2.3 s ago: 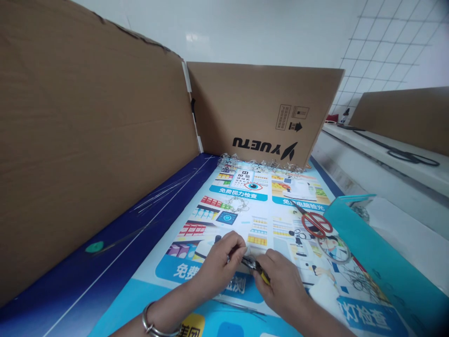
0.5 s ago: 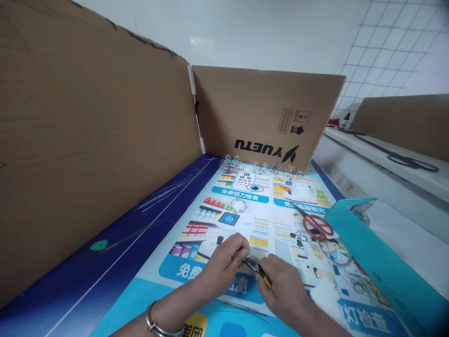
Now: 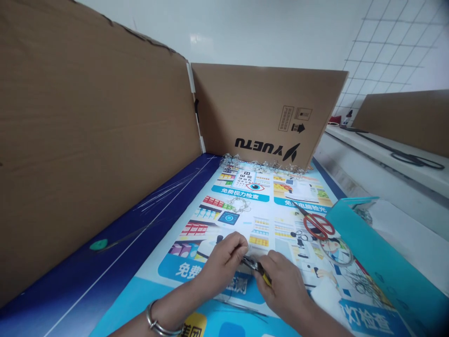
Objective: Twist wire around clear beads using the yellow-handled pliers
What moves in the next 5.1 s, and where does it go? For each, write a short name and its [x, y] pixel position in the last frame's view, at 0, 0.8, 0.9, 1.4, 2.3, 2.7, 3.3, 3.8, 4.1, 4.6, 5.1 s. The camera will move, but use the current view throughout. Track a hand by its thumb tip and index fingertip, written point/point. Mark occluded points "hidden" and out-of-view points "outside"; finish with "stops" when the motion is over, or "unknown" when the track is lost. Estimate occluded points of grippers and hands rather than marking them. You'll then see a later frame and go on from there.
yellow-handled pliers: [258, 268] [260, 265] [259, 265] [259, 265] [264, 260] [262, 261] [261, 263] [260, 266] [259, 268] [259, 270] [262, 264]
left hand: [246, 246]/[246, 256] [243, 240]/[242, 248] [243, 240]/[242, 248] [243, 241]/[242, 249] [245, 239]/[243, 248] [244, 238]/[241, 246] [245, 242]/[244, 249] [248, 248]/[246, 257] [249, 250]/[247, 259] [250, 252]/[247, 264] [245, 242]/[244, 250]

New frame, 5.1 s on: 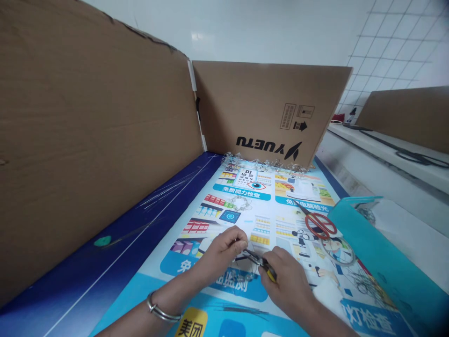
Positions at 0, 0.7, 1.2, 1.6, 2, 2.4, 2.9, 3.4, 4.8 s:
yellow-handled pliers: [263, 263] [263, 264] [267, 259] [264, 261] [262, 256] [263, 255] [264, 251] [264, 252] [268, 258]
wire strand with clear beads: [243, 270] [244, 263] [234, 247] [229, 251] [237, 258] [246, 269] [248, 277] [247, 276] [249, 282]
left hand: [247, 241]/[245, 249] [246, 239]/[245, 246] [239, 229]/[237, 237] [231, 223]/[230, 231] [231, 229]/[230, 236] [236, 237]/[235, 246] [247, 246]/[248, 256] [245, 244]/[246, 255] [250, 252]/[248, 262]
right hand: [265, 269]/[263, 267] [264, 270]/[263, 269] [265, 262]/[265, 263] [263, 266]/[261, 261] [259, 263]/[260, 252] [256, 264]/[258, 257] [255, 260]/[258, 257] [257, 261]/[260, 256] [261, 267]/[263, 269]

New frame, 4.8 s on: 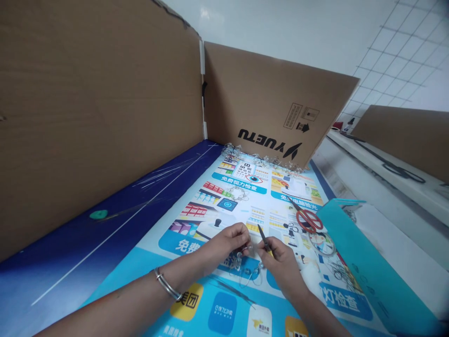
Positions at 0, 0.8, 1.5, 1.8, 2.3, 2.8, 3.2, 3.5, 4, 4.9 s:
yellow-handled pliers: [265, 242] [264, 244] [267, 246] [267, 247] [268, 249] [268, 249] [268, 251] [267, 250] [268, 252] [265, 257]
wire strand with clear beads: [248, 259] [246, 253] [247, 247] [246, 249] [246, 251] [247, 251] [247, 251] [246, 250] [246, 249] [245, 256]
left hand: [252, 233]/[248, 243] [249, 225]/[249, 235] [247, 225]/[247, 233] [247, 227]/[247, 234] [248, 231]/[248, 237] [249, 231]/[249, 238] [248, 231]/[251, 239] [248, 229]/[250, 236] stops
right hand: [259, 248]/[259, 250] [260, 249]/[260, 248] [271, 251]/[268, 248] [271, 252]/[268, 248] [272, 252]/[268, 250] [272, 252]/[269, 250] [272, 254]/[269, 253] [268, 255]/[270, 260] [267, 261]/[271, 263] [263, 265]/[264, 271]

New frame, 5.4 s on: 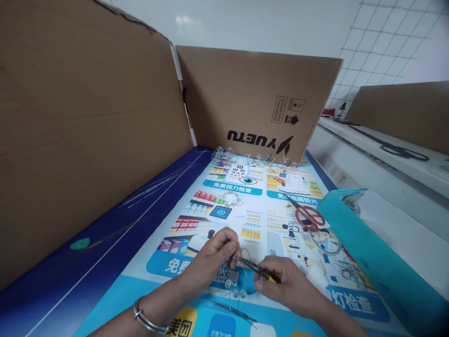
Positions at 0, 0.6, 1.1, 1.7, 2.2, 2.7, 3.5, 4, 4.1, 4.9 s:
yellow-handled pliers: [260, 271] [259, 269] [270, 258] [268, 275] [256, 277] [266, 274] [279, 278] [279, 277] [280, 274] [273, 266]
wire strand with clear beads: [235, 275] [236, 274] [232, 250] [227, 241] [228, 235] stops
left hand: [238, 242]/[236, 249] [239, 242]/[236, 250] [224, 227]/[225, 235] [217, 229]/[218, 235] [221, 230]/[221, 234] [222, 226]/[224, 230] [252, 281]/[252, 279] [248, 287]/[255, 279] [252, 296]/[258, 290] [241, 295]/[254, 270]
right hand: [256, 282]/[255, 284] [257, 278]/[269, 287] [270, 265]/[276, 265] [269, 286]/[276, 278] [264, 282]/[267, 281] [273, 280]/[277, 277] [282, 288]/[287, 279] [284, 285]/[288, 280] [283, 283]/[287, 278] [274, 271]/[278, 268]

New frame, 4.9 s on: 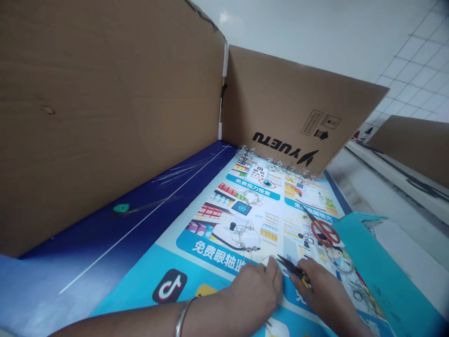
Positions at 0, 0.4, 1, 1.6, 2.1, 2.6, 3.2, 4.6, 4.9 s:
yellow-handled pliers: [295, 271] [295, 270] [296, 272] [304, 284] [313, 271] [318, 269] [311, 270] [300, 266] [297, 269]
thin silver wire piece: [271, 258] [271, 257] [282, 259] [282, 263] [293, 262] [302, 275] [301, 277] [284, 257] [281, 260]
left hand: [269, 289]/[280, 270] [269, 287]/[275, 278] [275, 276]/[280, 275] [278, 269]/[273, 269] [285, 264]/[285, 265] [295, 273]/[296, 278] [299, 279]/[300, 285] [280, 247]/[279, 256] [280, 250]/[277, 256]
right hand: [296, 275]/[298, 274] [296, 274]/[298, 272] [299, 279]/[301, 276] [308, 296]/[312, 286] [311, 279]/[311, 279] [313, 279]/[311, 280] [306, 281]/[304, 285] [312, 273]/[306, 261] [311, 274]/[304, 263]

